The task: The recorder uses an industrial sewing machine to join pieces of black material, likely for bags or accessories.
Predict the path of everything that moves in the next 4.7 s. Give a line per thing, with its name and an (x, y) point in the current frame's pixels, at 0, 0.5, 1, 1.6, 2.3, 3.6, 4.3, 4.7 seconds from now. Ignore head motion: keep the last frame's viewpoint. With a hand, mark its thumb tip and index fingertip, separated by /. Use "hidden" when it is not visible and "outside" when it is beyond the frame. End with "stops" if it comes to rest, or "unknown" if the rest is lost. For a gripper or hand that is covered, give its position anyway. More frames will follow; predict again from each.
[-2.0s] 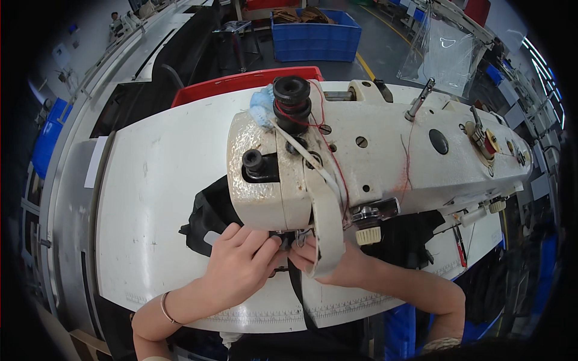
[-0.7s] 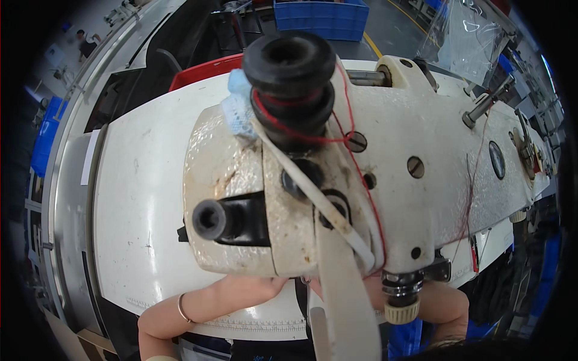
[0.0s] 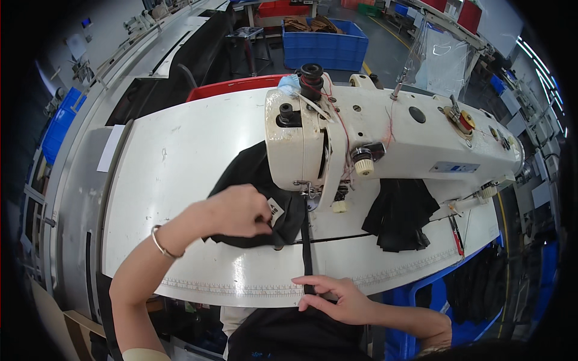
black fabric pouch with grey stripe: (253, 185) (261, 236) (233, 173) (264, 242) (264, 241) (266, 243) (263, 247) (245, 250)
black binding strip: (307, 255) (310, 251) (302, 249) (307, 266) (306, 262) (306, 266) (304, 262) (303, 281)
left hand: (265, 233)/(258, 227) (273, 309)/(284, 295) (225, 157)/(230, 161) (284, 306)/(298, 295) (281, 304)/(295, 293) (285, 303)/(298, 295) (286, 301)/(297, 291) (291, 262)/(300, 248)
right hand: (308, 300)/(293, 278) (316, 321)/(305, 293) (319, 318)/(312, 305) (320, 319)/(314, 307) (318, 321)/(311, 308) (317, 323)/(313, 309) (318, 323)/(311, 311) (317, 285)/(316, 273)

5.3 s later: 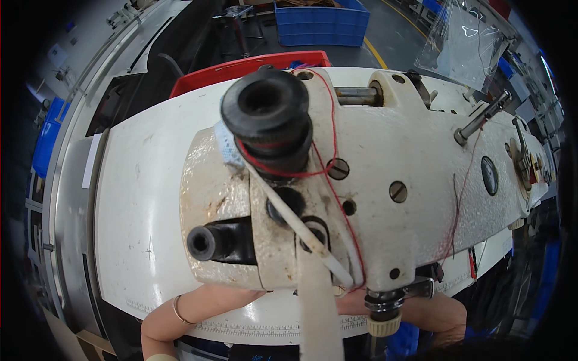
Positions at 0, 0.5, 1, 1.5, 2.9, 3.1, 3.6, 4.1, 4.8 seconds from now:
black fabric pouch with grey stripe: hidden hidden (210, 208) (220, 165) (184, 258) (185, 255) (192, 206) (187, 210) (207, 208)
black binding strip: hidden hidden (299, 285) (335, 310) (298, 276) (292, 251) (295, 287) (296, 304) (302, 286)
left hand: (269, 274)/(280, 259) (273, 278)/(284, 265) (270, 279)/(289, 263) (264, 244)/(273, 226) (275, 273)/(281, 255) (276, 265)/(280, 253) (281, 205)/(284, 192) (293, 220)/(296, 182) (197, 275)/(196, 258)
right hand: (320, 289)/(317, 282) (323, 283)/(318, 273) (323, 279)/(312, 265) (326, 254)/(310, 235) (301, 300)/(289, 291) (312, 292)/(300, 285) (313, 262)/(299, 248) (310, 282)/(295, 268) outside

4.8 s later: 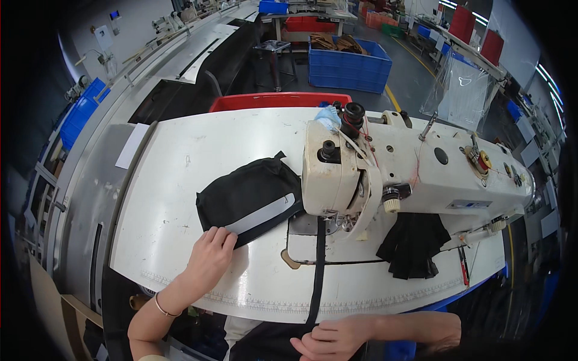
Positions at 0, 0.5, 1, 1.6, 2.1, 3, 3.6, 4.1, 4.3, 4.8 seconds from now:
black fabric pouch with grey stripe: (250, 200) (260, 216) (267, 217) (246, 242) (253, 231) (228, 210) (220, 209) (214, 211) stops
black binding strip: (319, 275) (315, 297) (315, 297) (315, 297) (319, 250) (308, 298) hidden hidden hidden hidden
left hand: (227, 256)/(231, 240) (223, 236)/(234, 223) (240, 260)/(253, 243) (284, 254)/(279, 241) (291, 264)/(299, 247) (294, 249)/(304, 236) (293, 257)/(301, 247) (285, 261)/(296, 251) stops
right hand: (313, 349)/(294, 341) (293, 264)/(288, 251) (287, 233)/(284, 221) (295, 252)/(296, 245) (295, 289)/(299, 267) (330, 271)/(323, 257) (322, 265)/(320, 258) (333, 258)/(328, 246) (333, 262)/(337, 255) (332, 261)/(335, 252)

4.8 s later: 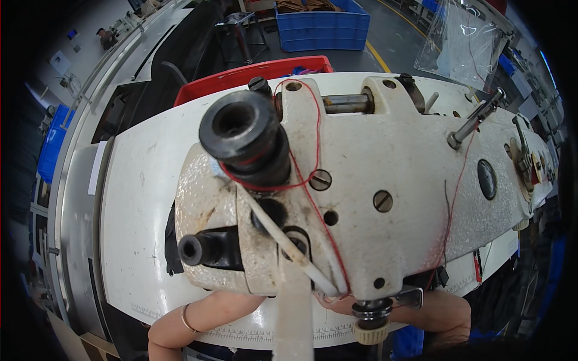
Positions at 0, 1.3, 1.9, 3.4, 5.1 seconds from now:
black fabric pouch with grey stripe: (172, 242) (195, 223) (198, 226) (216, 247) (264, 273)
black binding strip: hidden (295, 313) (291, 314) (286, 316) (300, 263)
left hand: (268, 279)/(279, 268) (280, 268)/(292, 254) (281, 271)/(291, 253) (278, 283)/(284, 265) (296, 334)/(300, 324)
right hand: (320, 272)/(322, 262) (317, 277)/(302, 266) (317, 277)/(315, 273) (318, 284)/(305, 272) (328, 329)/(313, 317)

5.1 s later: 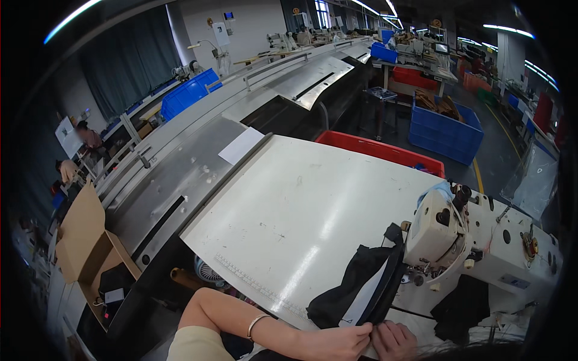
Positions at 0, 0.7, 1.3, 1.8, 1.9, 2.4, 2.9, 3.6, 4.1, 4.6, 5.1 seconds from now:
black fabric pouch with grey stripe: (361, 287) (364, 291) (354, 293) (350, 297) (350, 297) (349, 299) hidden hidden hidden hidden (379, 223)
black binding strip: (390, 289) (385, 313) (374, 317) (374, 320) (374, 320) hidden hidden hidden hidden hidden hidden
left hand: (352, 343)/(360, 336) (344, 341)/(359, 339) (338, 341)/(347, 337) (345, 345)/(357, 340) (345, 346)/(358, 339) (353, 335)/(366, 329) (366, 296)/(381, 287) (367, 294)/(377, 293) (360, 300)/(372, 295) (365, 302)/(382, 296) (380, 285)/(391, 273)
right hand: (375, 349)/(375, 332) (378, 346)/(377, 337) (365, 357)/(366, 347) (365, 360)/(366, 349) (365, 360)/(367, 349) (374, 354)/(374, 339) (381, 314)/(384, 305) (394, 313)/(397, 313) (388, 312)/(390, 311) (396, 309)/(396, 302) (404, 302)/(402, 297)

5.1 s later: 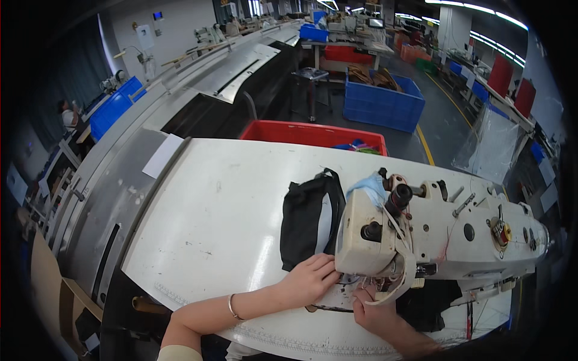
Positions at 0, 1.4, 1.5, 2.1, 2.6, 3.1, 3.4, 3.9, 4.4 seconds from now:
black fabric pouch with grey stripe: (312, 219) (287, 338) (291, 348) outside outside outside outside outside outside
left hand: (327, 287)/(337, 273) outside outside outside outside (389, 349)/(408, 339) (373, 348)/(394, 343) stops
right hand: (360, 299)/(355, 295) (324, 346)/(315, 337) (325, 352)/(315, 344) outside/(321, 351) outside outside outside outside outside/(424, 360)

